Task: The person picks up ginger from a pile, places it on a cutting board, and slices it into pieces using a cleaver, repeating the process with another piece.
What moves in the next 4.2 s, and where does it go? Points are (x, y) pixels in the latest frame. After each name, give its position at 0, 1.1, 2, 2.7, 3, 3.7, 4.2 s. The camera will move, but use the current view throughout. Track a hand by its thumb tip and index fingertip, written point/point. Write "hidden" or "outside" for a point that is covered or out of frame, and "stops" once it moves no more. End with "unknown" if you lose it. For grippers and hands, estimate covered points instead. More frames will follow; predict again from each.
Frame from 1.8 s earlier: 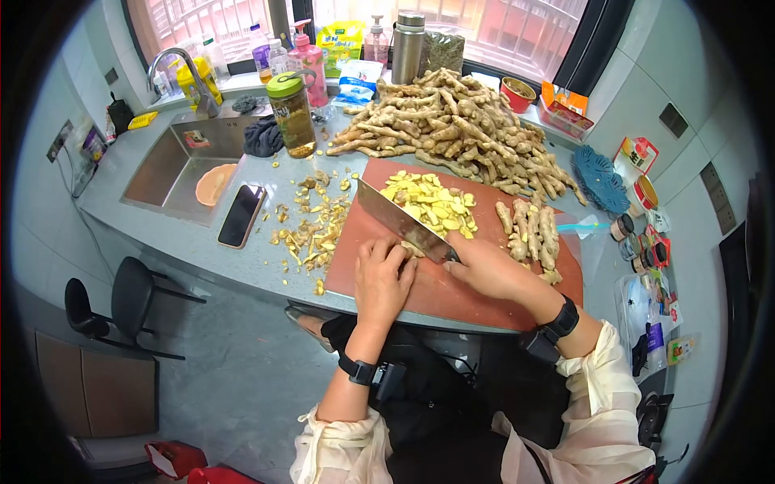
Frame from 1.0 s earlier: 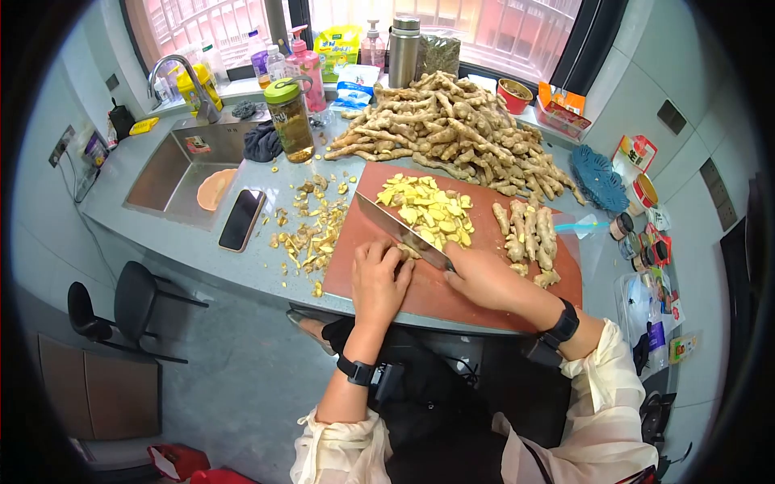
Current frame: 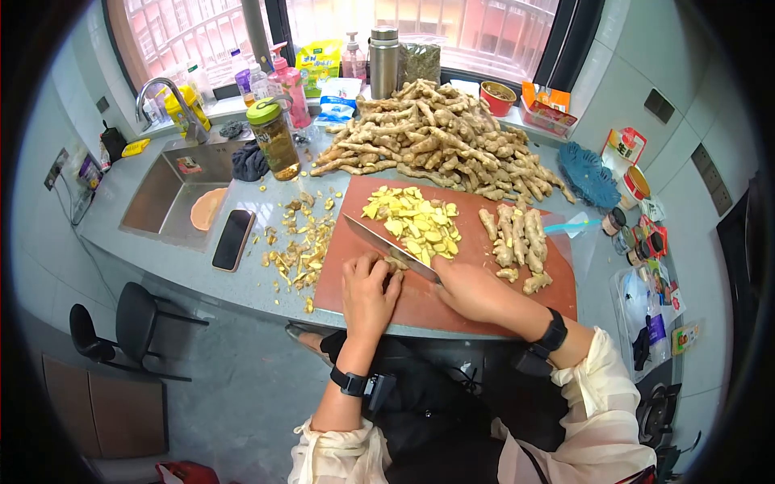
steel cleaver with black handle: (394, 250) (409, 249) (401, 249) (399, 252) (391, 248) (382, 238) (392, 251)
right hand: (437, 286)/(443, 274) (451, 285)/(456, 271) (447, 289)/(450, 268) (446, 290)/(452, 272) (437, 285)/(445, 270) (425, 279)/(432, 261) (435, 289)/(444, 275)

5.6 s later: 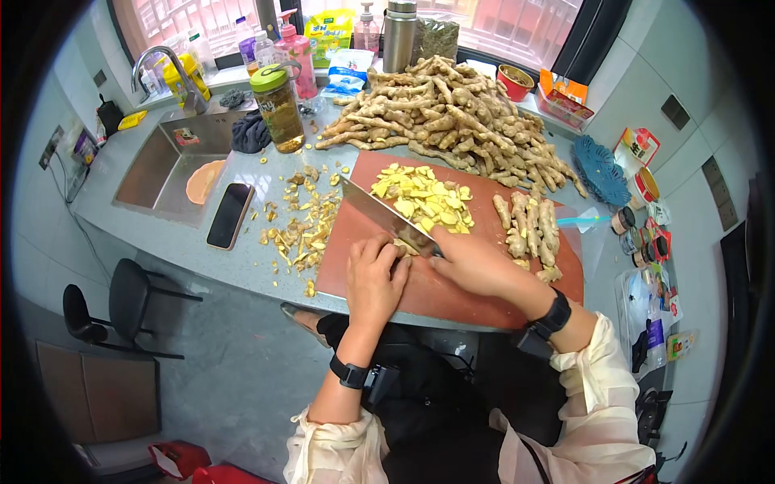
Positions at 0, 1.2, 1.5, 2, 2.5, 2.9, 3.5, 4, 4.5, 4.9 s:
steel cleaver with black handle: (390, 218) (387, 220) (392, 224) (426, 211) (431, 222) (426, 228) (425, 223) (415, 222) (392, 220) (390, 207)
left hand: (406, 261)/(399, 253) (407, 262)/(400, 255) (405, 262)/(396, 256) (397, 263)/(393, 255) (389, 265)/(391, 251) (397, 263)/(388, 248) (401, 263)/(398, 255) (400, 265)/(401, 257) (404, 266)/(404, 258) (407, 266)/(402, 258)
right hand: (431, 263)/(440, 245) (425, 262)/(433, 248) (433, 265)/(441, 249) (464, 265)/(472, 249) (468, 267)/(473, 259) (466, 277)/(470, 265) (463, 272)/(474, 264) (454, 269)/(460, 255) (437, 264)/(448, 249) (429, 256)/(437, 240)

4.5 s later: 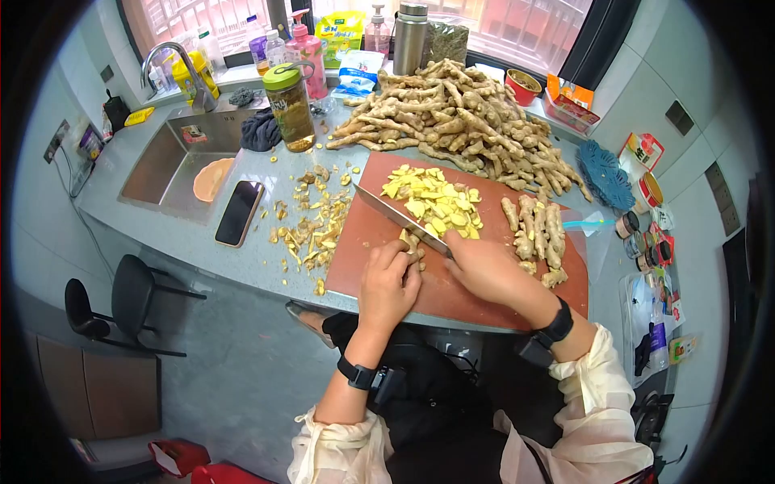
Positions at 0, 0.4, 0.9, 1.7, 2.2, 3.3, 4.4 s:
steel cleaver with black handle: (403, 220) (402, 207) (425, 223) (398, 211) (397, 205) (420, 213) (400, 211)
right hand: (448, 264)/(458, 250) (439, 257)/(448, 240) (465, 272)/(471, 253) (444, 259)/(452, 244) (435, 247)/(442, 231) (460, 262)/(467, 243) (439, 257)/(445, 238)

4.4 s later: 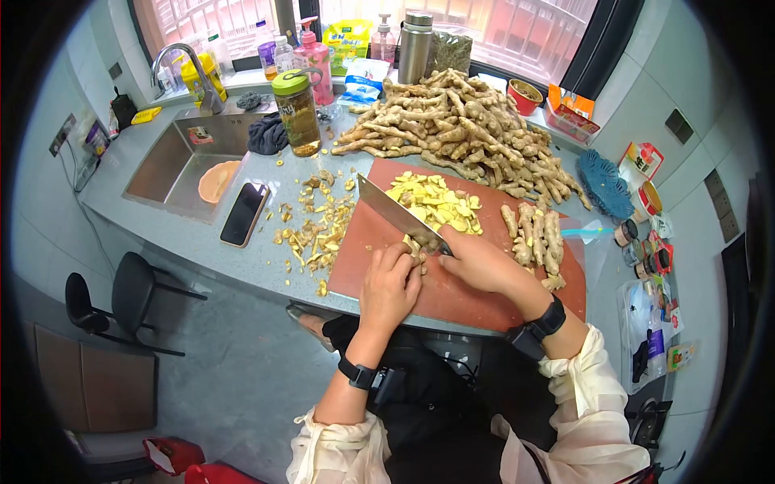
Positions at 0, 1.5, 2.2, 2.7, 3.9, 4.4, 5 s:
steel cleaver with black handle: (402, 215) (395, 212) (419, 228) (404, 227) (389, 213) (418, 226) (417, 228)
right hand: (440, 261)/(445, 242) (433, 258)/(441, 242) (461, 276)/(464, 253) (451, 269)/(457, 257) (428, 253)/(434, 239) (462, 271)/(465, 250) (461, 275)/(468, 255)

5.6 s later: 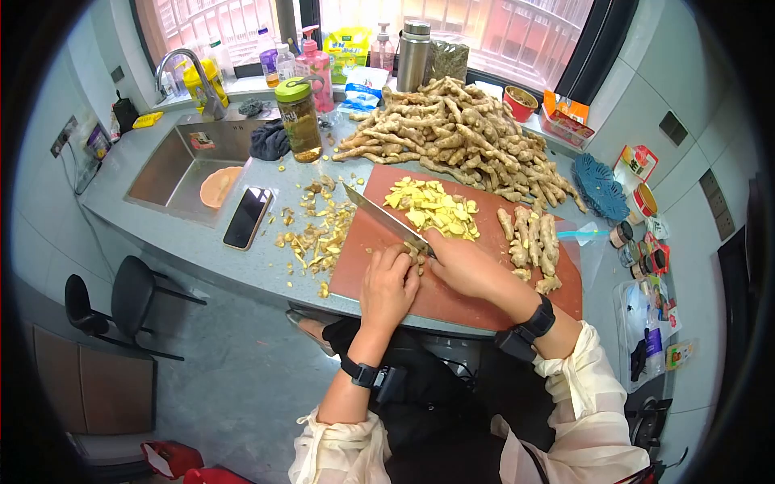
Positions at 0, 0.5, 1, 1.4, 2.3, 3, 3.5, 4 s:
steel cleaver with black handle: (387, 219) (399, 224) (436, 238) (433, 247) (433, 247) (433, 247) (435, 245) (438, 234)
clear bottle with purple label: (653, 338) (653, 338) (653, 338) (653, 338) (663, 321) (654, 338) stops
right hand: (430, 262)/(436, 246) (436, 267)/(442, 250) (467, 278)/(478, 258) (682, 424)/(700, 397) (655, 342)/(661, 348) (564, 297)/(566, 282) (483, 284)/(483, 254) (485, 290)/(482, 266)

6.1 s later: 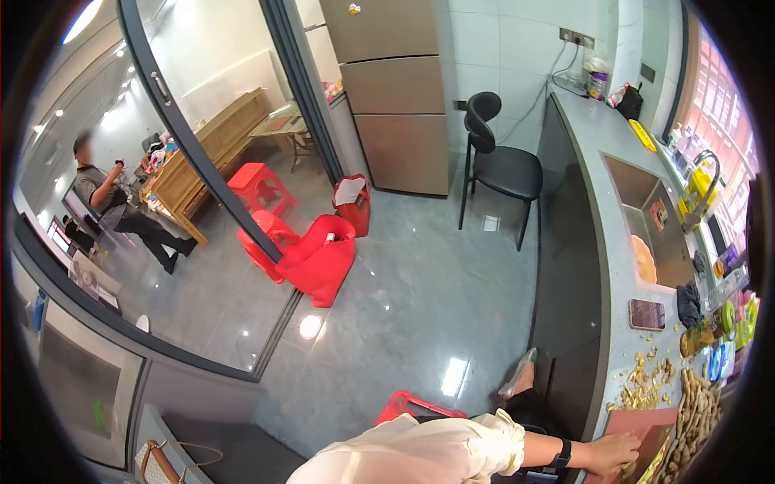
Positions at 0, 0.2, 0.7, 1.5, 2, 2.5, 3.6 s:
steel cleaver with black handle: (655, 455) (644, 464) outside outside outside outside (632, 467)
right hand: outside/(635, 479) outside/(631, 482) outside outside outside outside outside

